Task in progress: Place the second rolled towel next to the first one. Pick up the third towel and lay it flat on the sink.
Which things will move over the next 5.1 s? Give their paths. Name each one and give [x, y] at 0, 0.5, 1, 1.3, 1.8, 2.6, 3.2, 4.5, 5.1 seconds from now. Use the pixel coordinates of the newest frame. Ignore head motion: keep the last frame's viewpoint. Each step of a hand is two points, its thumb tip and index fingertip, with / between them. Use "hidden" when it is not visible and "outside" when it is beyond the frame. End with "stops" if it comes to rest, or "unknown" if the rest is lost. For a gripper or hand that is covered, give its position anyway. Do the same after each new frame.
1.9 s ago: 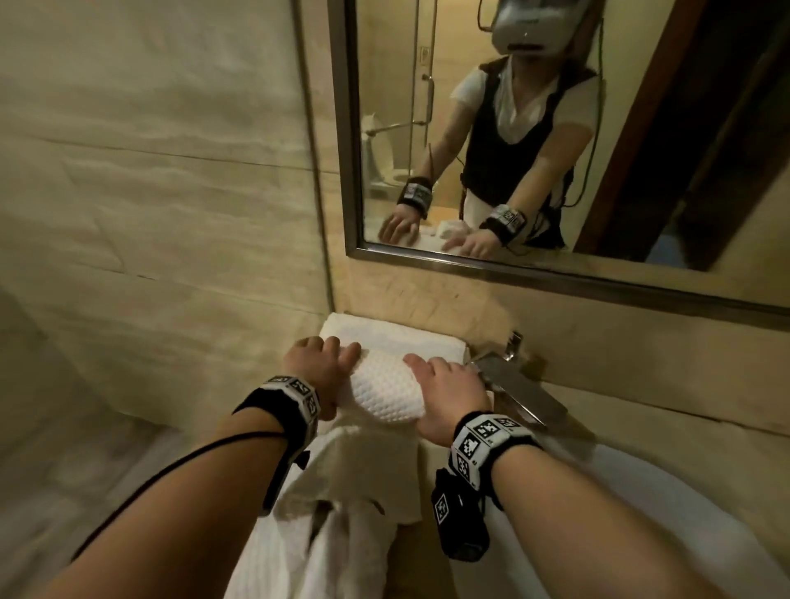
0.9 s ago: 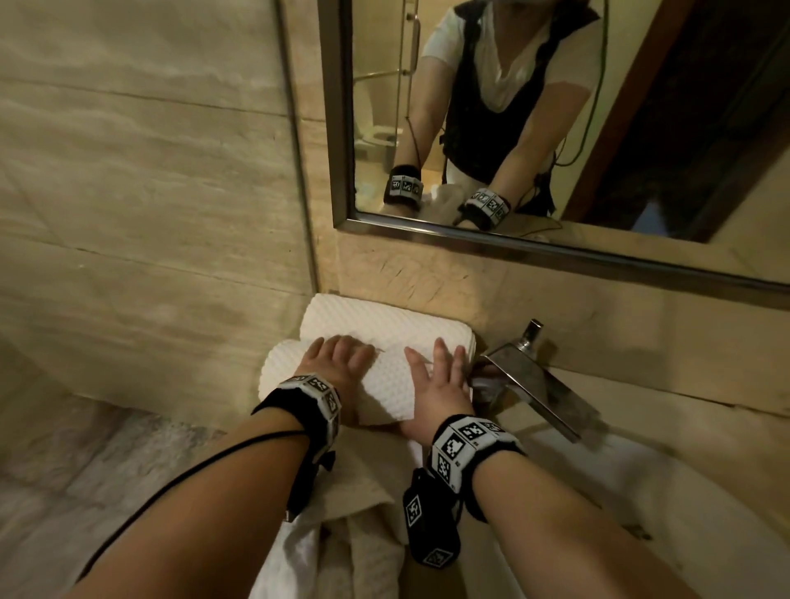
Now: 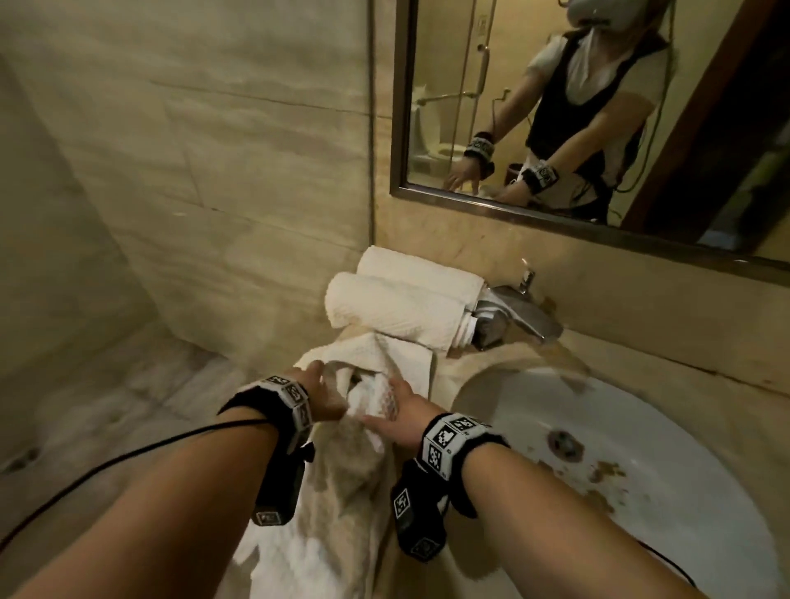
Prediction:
white embossed towel: [339, 469] [332, 490] [474, 532] outside outside outside [730, 586] [665, 559] [668, 546]
left hand: [351, 405]/[323, 373] [338, 423]/[324, 374] [624, 537]/[568, 440] outside outside outside [729, 392]/[714, 377] [630, 372]/[617, 359] [649, 374]/[633, 351]
right hand: [353, 420]/[387, 375] [382, 413]/[393, 375] [731, 591]/[705, 496] outside outside outside outside outside outside

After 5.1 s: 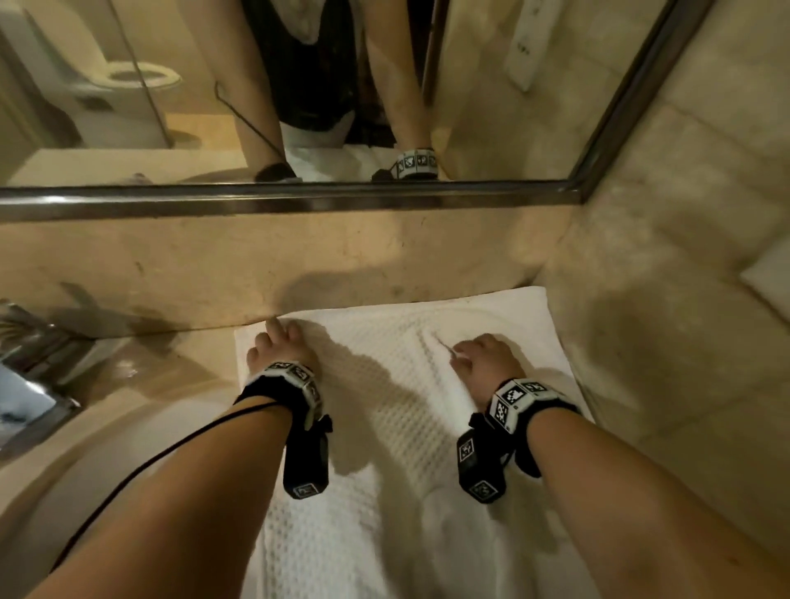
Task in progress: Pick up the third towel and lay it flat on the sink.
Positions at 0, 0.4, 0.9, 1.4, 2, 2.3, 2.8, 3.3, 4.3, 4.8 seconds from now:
white embossed towel: [407, 475] [438, 534] outside outside outside outside outside outside outside outside
left hand: [302, 350]/[288, 323] [358, 402]/[344, 362] outside outside outside outside outside outside outside outside
right hand: [454, 358]/[456, 346] [515, 424]/[521, 396] outside outside outside outside outside outside outside outside

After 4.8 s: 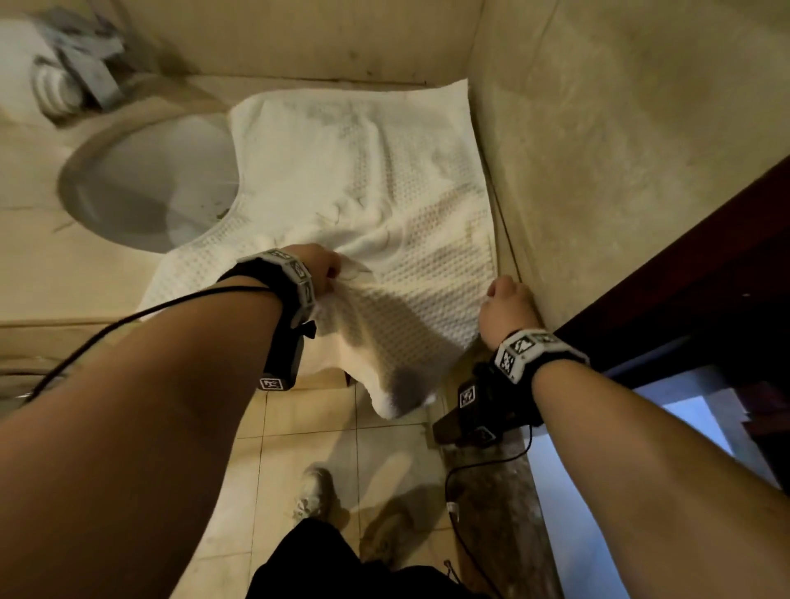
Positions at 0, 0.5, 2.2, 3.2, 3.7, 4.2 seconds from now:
white embossed towel: [358, 235] [352, 235] [352, 219] [356, 221] [355, 210] [365, 212]
left hand: [331, 284]/[329, 273] [365, 305]/[373, 271] [257, 71]/[259, 59] [296, 93]/[253, 81] [325, 99]/[288, 79] [366, 130]/[331, 94]
right hand: [489, 303]/[496, 288] [503, 288]/[501, 284] [432, 102]/[440, 100] [398, 104]/[433, 96] [391, 103]/[420, 88] [419, 128]/[443, 111]

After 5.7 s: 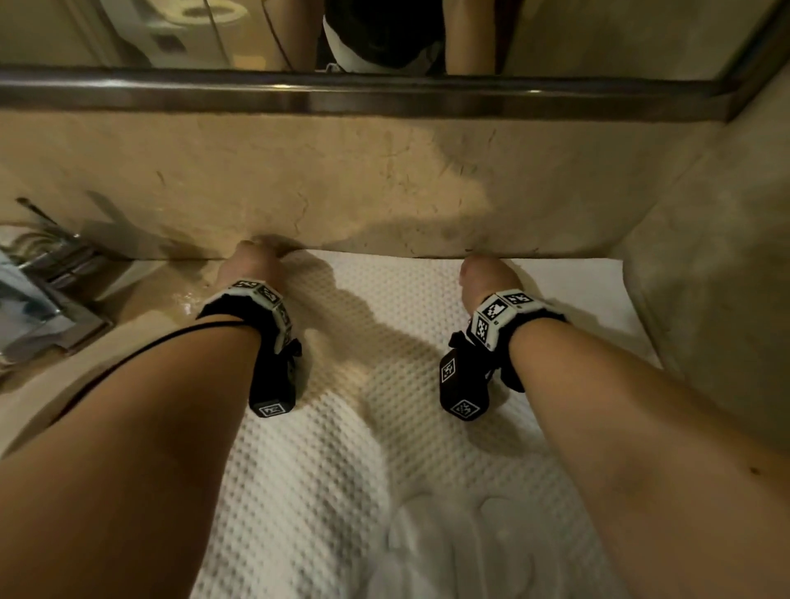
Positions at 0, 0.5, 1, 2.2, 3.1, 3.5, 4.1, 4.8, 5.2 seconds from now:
white embossed towel: [420, 482] [439, 499] [471, 572] outside outside outside outside [517, 570] [522, 498]
left hand: [267, 261]/[255, 251] [373, 313]/[318, 268] [418, 345]/[358, 277] outside outside outside outside [391, 483]/[407, 408] [284, 432]/[321, 357]
right hand: [470, 274]/[469, 271] [509, 318]/[540, 281] [590, 343]/[631, 297] outside outside outside outside [530, 594]/[527, 522] [442, 492]/[430, 449]

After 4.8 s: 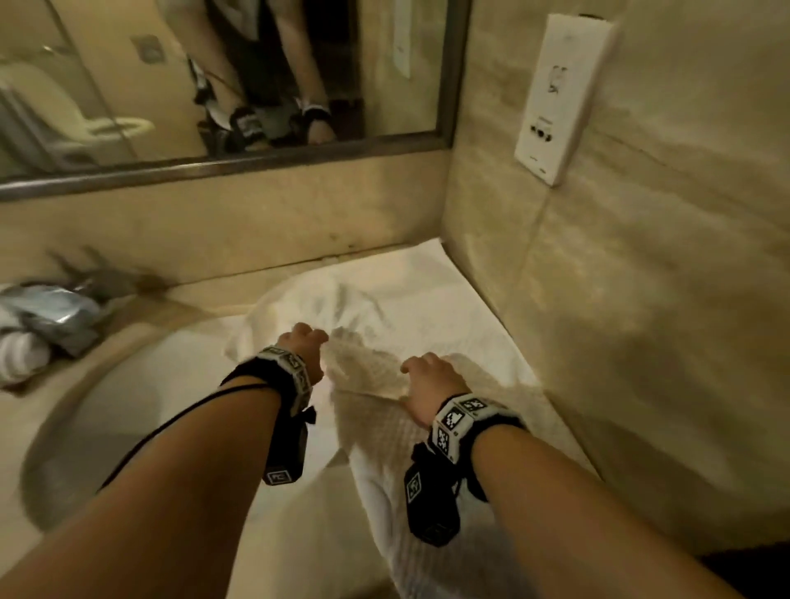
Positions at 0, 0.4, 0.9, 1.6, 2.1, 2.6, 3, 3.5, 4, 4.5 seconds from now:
white embossed towel: [401, 395] [402, 364] [400, 376] [413, 364] [414, 369] [399, 348] [395, 352] [402, 357] [406, 362] [411, 375]
left hand: [320, 371]/[323, 332] [246, 369]/[263, 321] [274, 290]/[275, 292] [340, 290]/[326, 288] [340, 284]/[329, 285] [338, 273]/[326, 251] [369, 287]/[336, 261] [384, 287]/[355, 257] [400, 312]/[368, 274] [403, 312]/[368, 273]
right hand: [402, 392]/[399, 365] [353, 372]/[344, 355] [392, 313]/[394, 310] [443, 276]/[457, 269] [444, 267]/[441, 264] [425, 260]/[420, 248] [424, 257]/[420, 254] [436, 282]/[450, 285] [436, 288]/[458, 298] [468, 317]/[477, 321]

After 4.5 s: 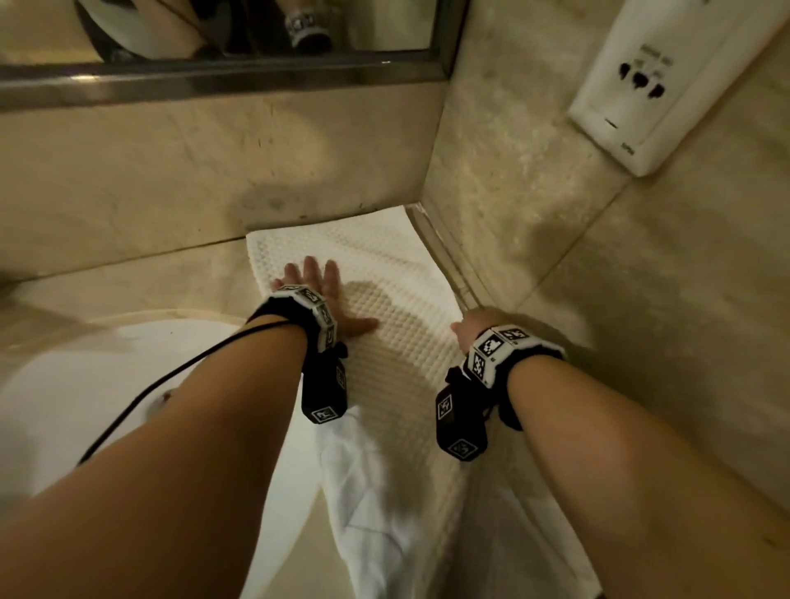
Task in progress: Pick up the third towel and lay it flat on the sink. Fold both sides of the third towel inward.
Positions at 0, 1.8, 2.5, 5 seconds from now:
white embossed towel: [389, 401] [438, 486] [427, 463] [426, 511]
left hand: [379, 322]/[328, 260] [380, 485]/[332, 432] [333, 438]/[327, 389] [354, 586]/[322, 588]
right hand: [462, 327]/[471, 325] [558, 511]/[545, 494] [523, 398]/[521, 379] [537, 490]/[540, 451]

